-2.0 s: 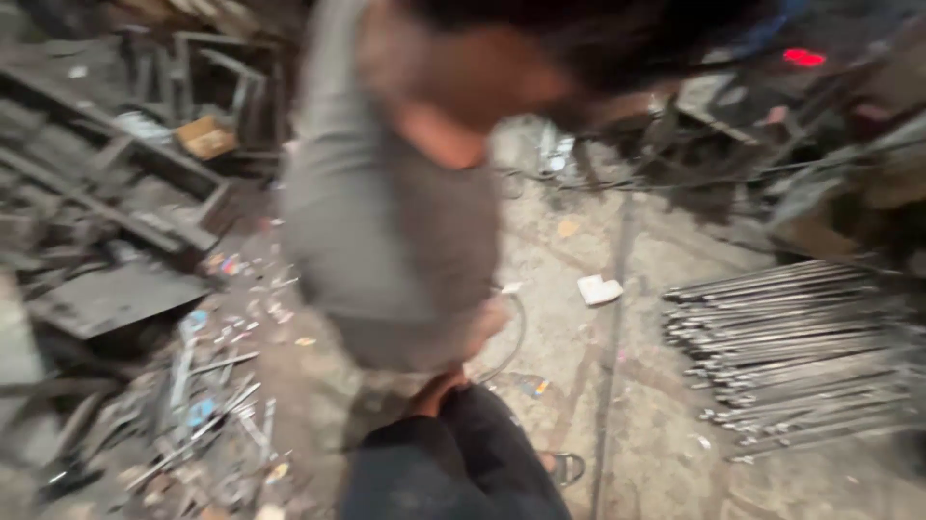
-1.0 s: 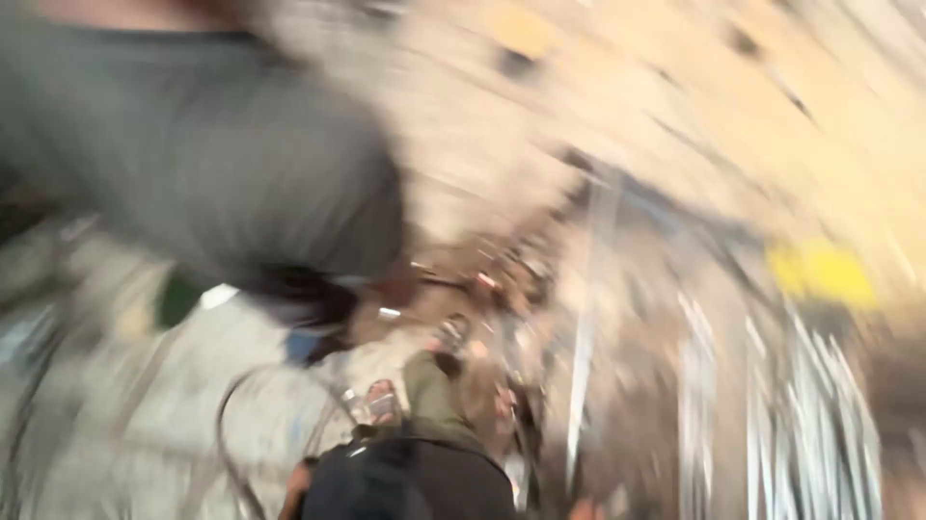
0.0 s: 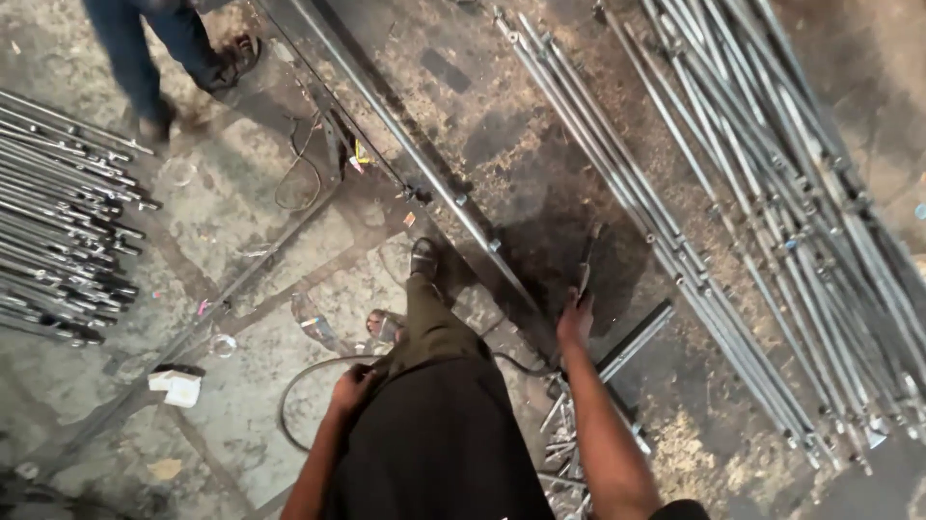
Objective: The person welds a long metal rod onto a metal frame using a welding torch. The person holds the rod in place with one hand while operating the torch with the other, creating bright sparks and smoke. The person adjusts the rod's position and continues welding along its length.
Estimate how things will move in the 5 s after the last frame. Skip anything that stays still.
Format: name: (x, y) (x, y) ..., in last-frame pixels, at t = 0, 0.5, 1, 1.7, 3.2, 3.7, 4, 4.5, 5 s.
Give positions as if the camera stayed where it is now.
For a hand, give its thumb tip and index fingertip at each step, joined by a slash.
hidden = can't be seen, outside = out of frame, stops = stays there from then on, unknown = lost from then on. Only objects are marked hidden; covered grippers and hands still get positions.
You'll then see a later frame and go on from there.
welding torch: (583, 274) (566, 216) (567, 218) (553, 269) (468, 208) (469, 204) (470, 199) (468, 191) (470, 187)
left hand: (370, 366)/(367, 365) (315, 337)/(313, 340) (315, 302)/(315, 301) (193, 156)/(195, 158) (417, 225)/(448, 214) (421, 219)/(449, 207) (422, 218)/(450, 204) (422, 216)/(455, 197) (422, 209)/(457, 190)
right hand: (572, 285)/(580, 286) (557, 228)/(557, 235) (557, 234)/(559, 239) (532, 283)/(567, 279) (468, 240)/(433, 249) (467, 234)/(435, 244) (470, 227)/(438, 234) (471, 215)/(440, 225) (471, 212)/(438, 221)

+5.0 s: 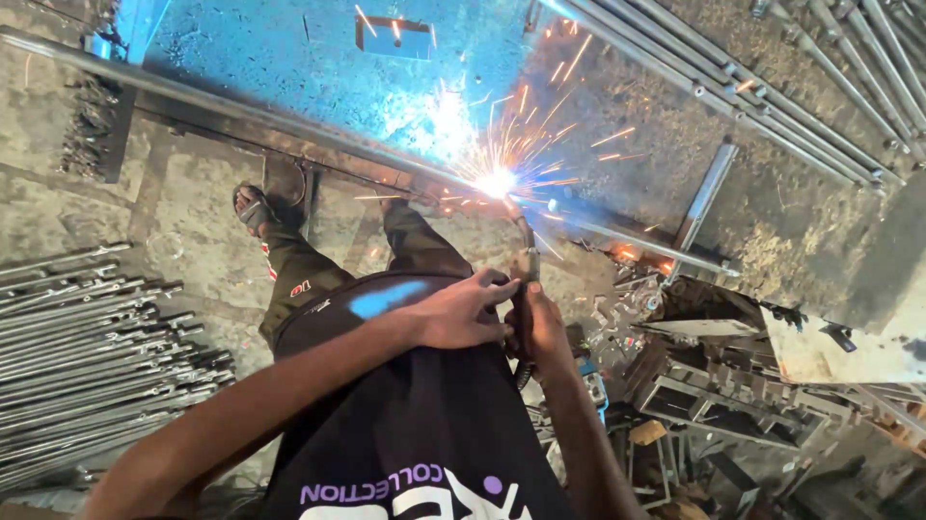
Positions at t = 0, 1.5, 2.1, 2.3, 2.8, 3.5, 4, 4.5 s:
welding torch: (525, 264) (557, 280) (471, 268) (442, 257) (425, 257) (462, 284) (518, 288) (517, 282)
left hand: (508, 336)/(518, 280) (507, 352)/(533, 293) (412, 363)/(452, 288) (386, 348)/(421, 278) (376, 336)/(407, 277) (419, 350)/(444, 300) (486, 360)/(506, 301) (490, 351)/(508, 291)
right hand: (539, 284)/(510, 304) (554, 314)/(535, 315) (498, 308)/(478, 295) (470, 291)/(453, 280) (453, 293)/(435, 308) (470, 320)/(440, 317) (522, 315)/(492, 326) (523, 305)/(494, 316)

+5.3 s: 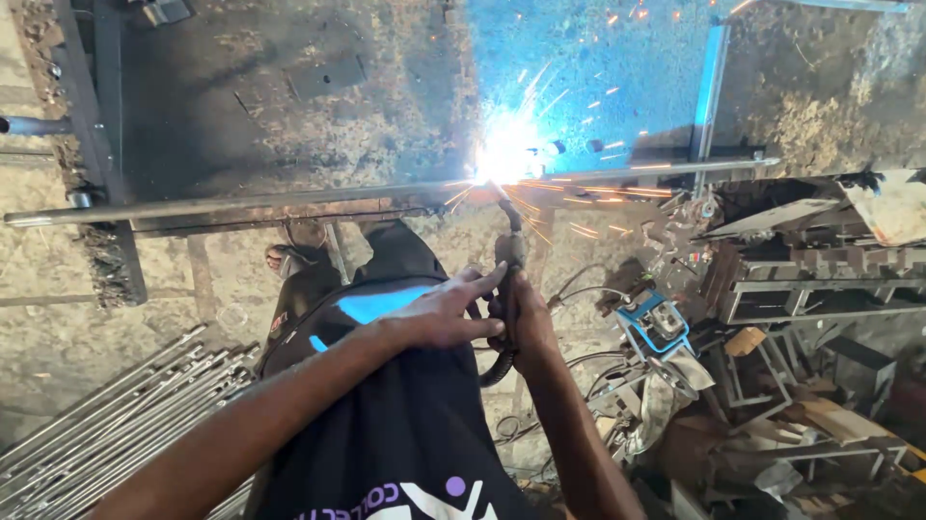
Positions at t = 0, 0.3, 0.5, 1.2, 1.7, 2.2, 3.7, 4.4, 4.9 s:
welding torch: (509, 253) (509, 251) (508, 252) (520, 252) (524, 255) (485, 237) (209, 242) (207, 237) (199, 234)
left hand: (498, 331)/(502, 266) (497, 331)/(502, 265) (497, 331)/(502, 264) (496, 331)/(507, 265) (496, 336)/(513, 270) (460, 337)/(471, 258) (255, 299)/(225, 253) (250, 295)/(226, 246) (250, 294)/(219, 247)
right hand: (525, 274)/(499, 291) (524, 272)/(499, 286) (523, 271)/(497, 284) (530, 285)/(500, 291) (539, 293)/(505, 314) (519, 270)/(494, 295) (238, 245)/(263, 266) (241, 236)/(267, 257) (232, 234)/(242, 254)

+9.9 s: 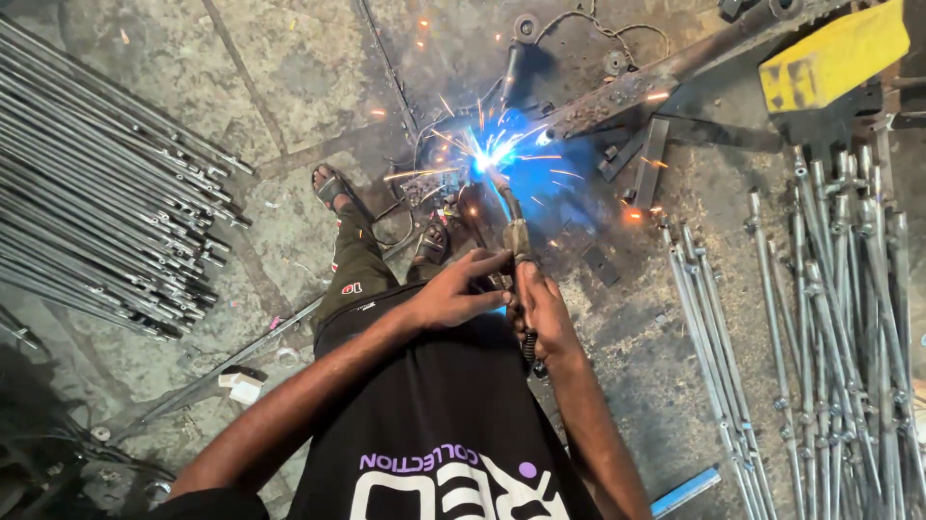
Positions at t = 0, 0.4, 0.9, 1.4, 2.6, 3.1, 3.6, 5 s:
right hand: (534, 265)/(514, 278) (534, 266)/(516, 274) (533, 260)/(520, 282) (530, 265)/(519, 287) (535, 271)/(530, 303) (535, 270)/(518, 283) (536, 274)/(517, 281) (536, 276)/(522, 295)

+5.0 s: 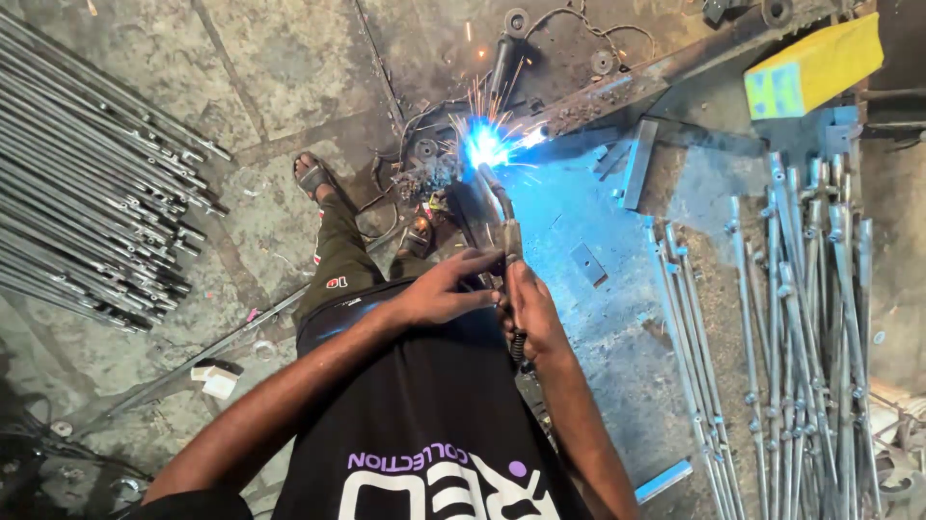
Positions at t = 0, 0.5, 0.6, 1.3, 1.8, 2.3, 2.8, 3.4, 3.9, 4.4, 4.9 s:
welding torch: (511, 240) (511, 238) (511, 239) (511, 243) (510, 245) (511, 243) (508, 243) (507, 247) (506, 245) (538, 266) (517, 324)
left hand: (495, 301)/(500, 254) (496, 300)/(502, 253) (496, 300)/(502, 254) (493, 303)/(499, 257) (493, 305)/(500, 261) (495, 303)/(503, 257) (493, 303)/(503, 258) (494, 308)/(500, 259) (496, 310)/(501, 261) (505, 321)/(524, 280) (484, 331)/(498, 311)
right hand: (523, 263)/(509, 282) (523, 261)/(506, 276) (523, 264)/(503, 276) (523, 268)/(504, 280) (525, 269)/(510, 284) (525, 265)/(502, 271) (524, 265)/(497, 272) (523, 269)/(501, 271) (526, 268)/(502, 282) (540, 299)/(521, 314) (511, 355)/(493, 345)

